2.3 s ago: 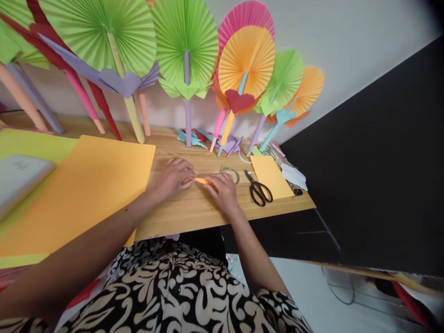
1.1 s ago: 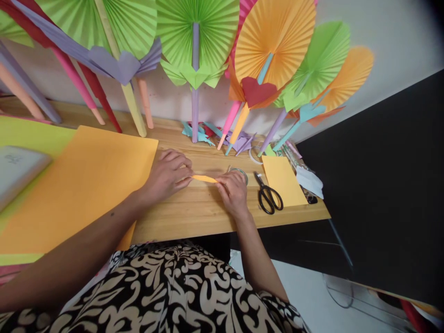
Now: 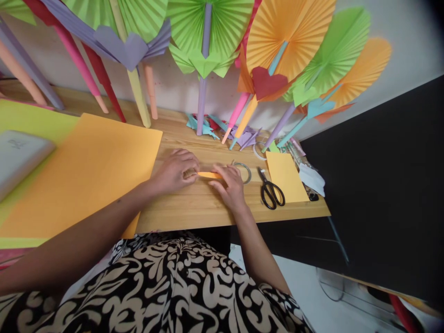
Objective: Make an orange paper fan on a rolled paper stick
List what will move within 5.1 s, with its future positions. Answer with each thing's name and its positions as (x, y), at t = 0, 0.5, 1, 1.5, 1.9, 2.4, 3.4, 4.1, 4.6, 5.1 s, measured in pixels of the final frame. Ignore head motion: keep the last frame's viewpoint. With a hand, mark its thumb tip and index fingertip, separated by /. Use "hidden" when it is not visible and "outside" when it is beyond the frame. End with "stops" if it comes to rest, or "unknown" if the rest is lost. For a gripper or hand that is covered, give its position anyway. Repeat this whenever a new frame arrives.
pleated orange paper strip: (207, 175) (207, 176) (208, 175) (208, 175) (212, 172) (210, 173) (200, 171) (181, 151) (172, 161) (179, 163)
thin white string: hidden hidden hidden (199, 170) (191, 157) hidden hidden (155, 181) (203, 165) hidden
left hand: (198, 173)/(197, 174) (199, 173)/(198, 175) (197, 163)/(200, 161) (197, 166)/(191, 172) (179, 148)/(176, 155) (183, 149)/(188, 143) (178, 154)/(184, 145) (163, 149)/(167, 150) (151, 159)/(154, 161) (161, 160)/(164, 164)
right hand: (209, 181)/(210, 168) (209, 180)/(208, 175) (214, 177)/(212, 177) (215, 177)/(213, 176) (218, 175)/(216, 174) (216, 176)/(214, 175) (208, 174)/(205, 174) (187, 157)/(183, 140) (215, 165)/(211, 156) (192, 167)/(191, 162)

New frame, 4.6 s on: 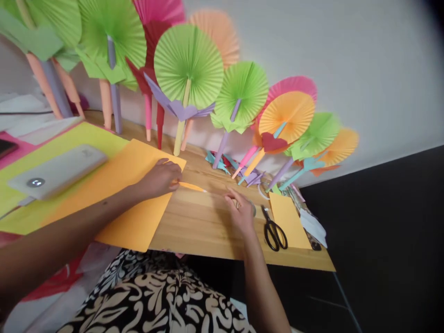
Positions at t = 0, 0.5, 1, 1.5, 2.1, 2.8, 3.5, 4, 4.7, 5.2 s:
pleated orange paper strip: (190, 187) (194, 189) (194, 189) (191, 190) (192, 189) (190, 188) (201, 189) (208, 186) stops
left hand: (174, 183)/(176, 185) (181, 184)/(181, 188) (183, 183)/(181, 187) (184, 184)/(182, 188) (181, 184)/(179, 186) (179, 176)/(177, 179) (203, 187)/(205, 190) (211, 185)/(210, 189) (211, 188)/(214, 182) (208, 187)/(206, 190)
right hand: (226, 197)/(224, 188) (204, 195)/(204, 191) (200, 193)/(200, 190) (195, 192)/(196, 193) (205, 195)/(205, 195) (206, 192)/(206, 192) (206, 190)/(204, 190) (217, 192)/(217, 185) (216, 190)/(214, 187) (211, 191)/(210, 183)

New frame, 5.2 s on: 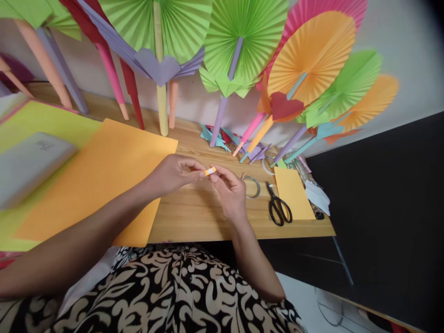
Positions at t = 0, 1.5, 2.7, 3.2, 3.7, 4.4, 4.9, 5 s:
pleated orange paper strip: (205, 173) (188, 186) (198, 182) (200, 182) (214, 184) stops
thin white string: (210, 171) (209, 176) (212, 182) (216, 180) (220, 181) stops
left hand: (207, 172)/(205, 175) (206, 180)/(205, 183) (207, 183)/(206, 189) (210, 181)/(211, 187) (211, 180)/(210, 184) (210, 178)/(208, 183) (211, 181)/(209, 185) (212, 182)/(209, 186)
right hand: (210, 176)/(209, 166) (217, 175)/(213, 167) (215, 180)/(215, 184) (218, 179)/(220, 184) (223, 180)/(223, 184) (221, 185)/(217, 189) (224, 183)/(222, 188) (225, 181)/(223, 185)

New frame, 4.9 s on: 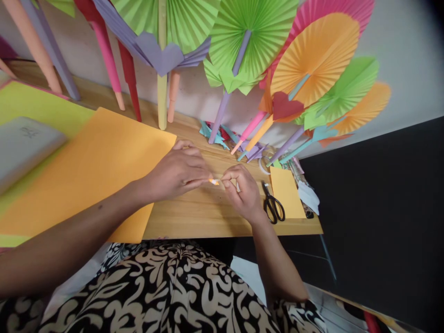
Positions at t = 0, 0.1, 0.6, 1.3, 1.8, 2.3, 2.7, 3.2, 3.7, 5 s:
pleated orange paper strip: (212, 181) (213, 182) (212, 182) (213, 181) (211, 177) (211, 177) (215, 179) (213, 178) (210, 174) (207, 172)
thin white string: (216, 180) (218, 180) (217, 183) (218, 177) (214, 175) (216, 175) (219, 179) (218, 180) (217, 176) (212, 172)
right hand: (224, 180)/(221, 185) (225, 179)/(223, 182) (225, 181)/(222, 186) (224, 173)/(223, 178) (218, 171)/(215, 175) (224, 171)/(222, 178) (228, 175)/(225, 180) (225, 179)/(223, 185) (224, 176)/(217, 180) (223, 177)/(210, 171)

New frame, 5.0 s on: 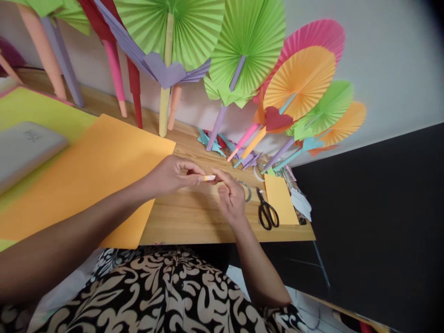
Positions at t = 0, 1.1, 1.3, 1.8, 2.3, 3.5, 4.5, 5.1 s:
thin white string: (210, 178) (210, 182) (210, 183) (209, 183) (212, 181) (212, 181) hidden (173, 203)
left hand: (205, 178)/(205, 179) (208, 183)/(205, 186) (208, 183)/(205, 186) (208, 183)/(205, 186) (207, 180)/(206, 183) (209, 180)/(204, 184) (212, 185)/(209, 189) (209, 183)/(207, 188)
right hand: (220, 182)/(208, 177) (216, 183)/(212, 184) (217, 184)/(212, 185) (217, 184)/(212, 185) (221, 181)/(213, 180) (213, 183)/(208, 179) (216, 183)/(211, 184) (223, 182)/(216, 177)

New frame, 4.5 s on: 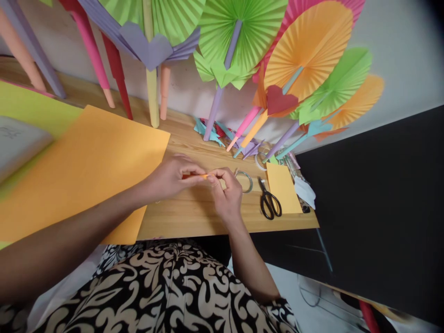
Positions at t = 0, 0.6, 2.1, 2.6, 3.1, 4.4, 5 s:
pleated orange paper strip: (201, 176) (206, 174) (192, 189) (192, 188) (193, 189) (195, 194) (188, 192)
thin white string: hidden (167, 198) (169, 203) (170, 202) (171, 203) (171, 204) (168, 208)
left hand: (208, 177)/(206, 182) (205, 175)/(203, 181) (205, 178)/(203, 178) (206, 178)/(203, 178) (208, 178)/(203, 178) (209, 182)/(210, 182) (208, 186)/(201, 190)
right hand: (213, 174)/(208, 176) (221, 174)/(213, 169) (208, 176)/(204, 177) (207, 175)/(204, 176) (207, 175)/(204, 176) (215, 179)/(210, 180) (218, 180)/(212, 184)

